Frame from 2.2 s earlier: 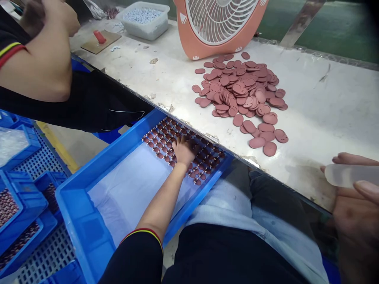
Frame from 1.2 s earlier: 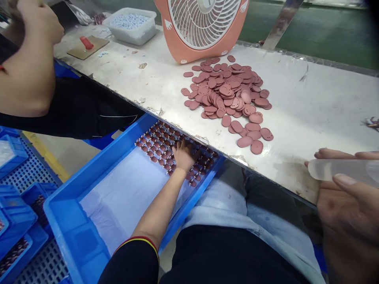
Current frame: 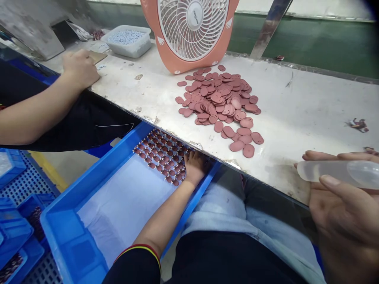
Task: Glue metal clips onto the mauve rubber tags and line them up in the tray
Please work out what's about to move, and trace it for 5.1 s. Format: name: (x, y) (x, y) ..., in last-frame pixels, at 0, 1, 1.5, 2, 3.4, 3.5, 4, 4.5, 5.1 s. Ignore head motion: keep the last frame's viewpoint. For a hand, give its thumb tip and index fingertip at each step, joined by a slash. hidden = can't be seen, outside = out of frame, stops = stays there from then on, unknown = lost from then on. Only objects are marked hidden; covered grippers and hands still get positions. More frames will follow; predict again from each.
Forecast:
translucent plastic glue bottle: (341, 173) (350, 172) (350, 172) (348, 173) (350, 173) (349, 172) (346, 172) stops
left hand: (208, 162)/(205, 161) (197, 167)/(194, 167) (200, 175)/(198, 175) (194, 181)/(192, 180) (197, 163)/(194, 164) (197, 163)/(194, 163) (181, 159)/(180, 158) (180, 164)/(180, 163) (189, 160)/(184, 160)

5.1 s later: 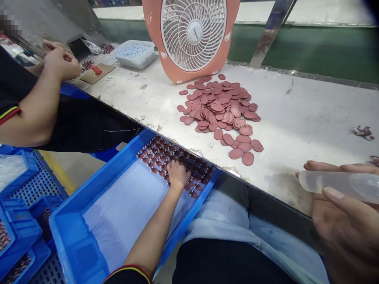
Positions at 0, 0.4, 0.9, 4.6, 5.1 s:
translucent plastic glue bottle: (344, 184) (344, 184) (343, 183) hidden (330, 185)
left hand: (191, 166)/(186, 166) (187, 172)/(186, 173) (183, 165)/(180, 165) (162, 158)/(160, 157) (178, 172)/(175, 170)

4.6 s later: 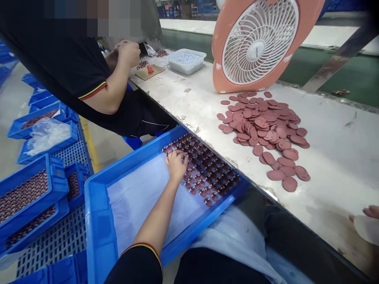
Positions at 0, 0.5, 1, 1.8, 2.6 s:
left hand: (188, 157)/(185, 155) (199, 174)/(196, 172) (203, 171)/(198, 170) (207, 182)/(206, 180) (210, 188)/(205, 187)

